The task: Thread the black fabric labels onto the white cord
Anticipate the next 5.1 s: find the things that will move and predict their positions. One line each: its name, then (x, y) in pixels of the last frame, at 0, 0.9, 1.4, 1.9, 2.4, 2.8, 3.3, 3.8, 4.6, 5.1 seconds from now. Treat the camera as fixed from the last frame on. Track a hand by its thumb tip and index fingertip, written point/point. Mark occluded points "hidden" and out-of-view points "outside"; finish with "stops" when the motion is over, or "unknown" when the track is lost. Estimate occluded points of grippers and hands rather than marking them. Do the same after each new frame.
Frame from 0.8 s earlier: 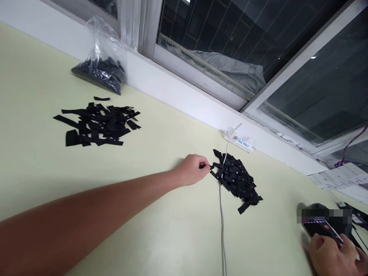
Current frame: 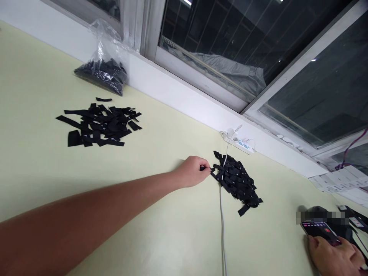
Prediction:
smartphone with lit screen: hidden (334, 246) (313, 233) stops
black fabric label: (205, 168) (205, 169) (206, 168) (213, 170) (215, 169) (213, 170) (212, 169) (212, 169) (213, 171) (215, 173)

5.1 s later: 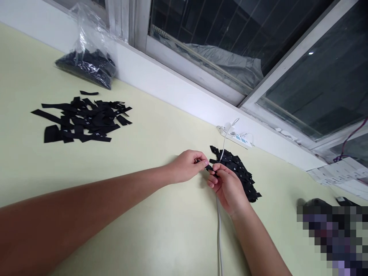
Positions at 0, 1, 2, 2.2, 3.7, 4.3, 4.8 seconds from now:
left hand: (210, 163)/(208, 169) (206, 156)/(204, 162) (205, 160)/(207, 159) (213, 168)/(214, 167) (209, 165)/(209, 163) stops
right hand: (213, 172)/(215, 170) (214, 163)/(214, 163) (211, 165)/(208, 166) (211, 166)/(207, 165) (217, 164)/(218, 161) (211, 168)/(212, 165) (213, 168)/(217, 164)

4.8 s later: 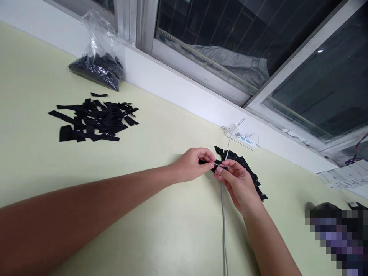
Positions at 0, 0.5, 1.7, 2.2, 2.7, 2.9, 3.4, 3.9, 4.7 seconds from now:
black fabric label: (212, 165) (213, 165) (208, 164) (211, 164) (211, 164) (212, 164) (213, 165) (223, 163) (219, 161)
left hand: (214, 165)/(215, 163) (215, 167)/(216, 166) (214, 168)/(216, 166) (211, 168)/(215, 163) (215, 169)/(215, 164) (213, 169)/(215, 165) (214, 168)/(216, 166) (200, 161)/(202, 161) (196, 143)/(198, 145)
right hand: (218, 168)/(222, 164) (216, 169)/(220, 163) (213, 171)/(217, 164) (216, 168)/(219, 161) (215, 169)/(218, 162) (214, 170)/(218, 162) (217, 168)/(221, 162) (229, 167)/(232, 161) (224, 168)/(226, 161)

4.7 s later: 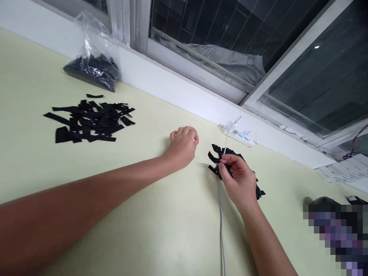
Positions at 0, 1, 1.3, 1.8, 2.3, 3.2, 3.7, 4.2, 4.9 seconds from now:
black fabric label: (214, 159) (214, 159) (214, 159) (197, 172) (206, 167) (211, 163) (209, 161) (214, 161) hidden
left hand: (191, 142)/(194, 143) (193, 140)/(193, 141) (200, 150)/(199, 150) (208, 155)/(207, 157) (211, 163)/(213, 164) (210, 164)/(212, 163) (210, 164)/(213, 164) (211, 165)/(212, 162) (215, 168)/(201, 163)
right hand: (220, 165)/(221, 158) (218, 160)/(221, 157) (218, 160)/(221, 157) (206, 174)/(204, 170) (212, 167)/(212, 162) (212, 165)/(215, 161) (211, 165)/(214, 160) (223, 159)/(226, 155) (252, 154)/(266, 172)

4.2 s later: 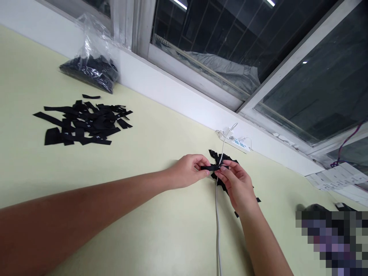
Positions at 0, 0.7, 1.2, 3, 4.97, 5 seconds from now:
black fabric label: hidden hidden hidden (196, 168) (200, 174) (200, 174)
left hand: (209, 171)/(210, 169) (213, 175)/(199, 169) (187, 154)/(180, 149) (193, 173)/(195, 170) (198, 181)/(197, 186) (197, 181)/(197, 187)
right hand: (221, 166)/(224, 162) (250, 162)/(263, 180) (227, 167)/(225, 187) (230, 191)/(231, 185) (203, 179)/(198, 176) (203, 179)/(197, 176)

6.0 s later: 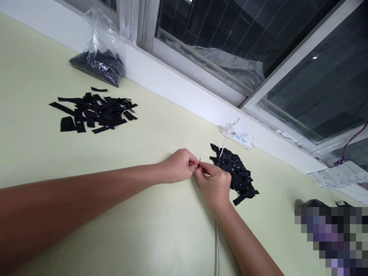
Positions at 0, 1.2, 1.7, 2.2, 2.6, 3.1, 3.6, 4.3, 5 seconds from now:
black fabric label: (199, 163) (202, 163) (201, 166) (206, 161) (211, 159) (202, 162) (205, 159) (201, 156) (205, 160)
right hand: (202, 167)/(195, 166) (203, 165)/(204, 159) (205, 165)/(205, 166) (213, 159)/(214, 162) (215, 158)/(216, 161) (208, 163)/(206, 162) (214, 159)/(216, 158) (209, 161)/(210, 159) (207, 162)/(211, 158)

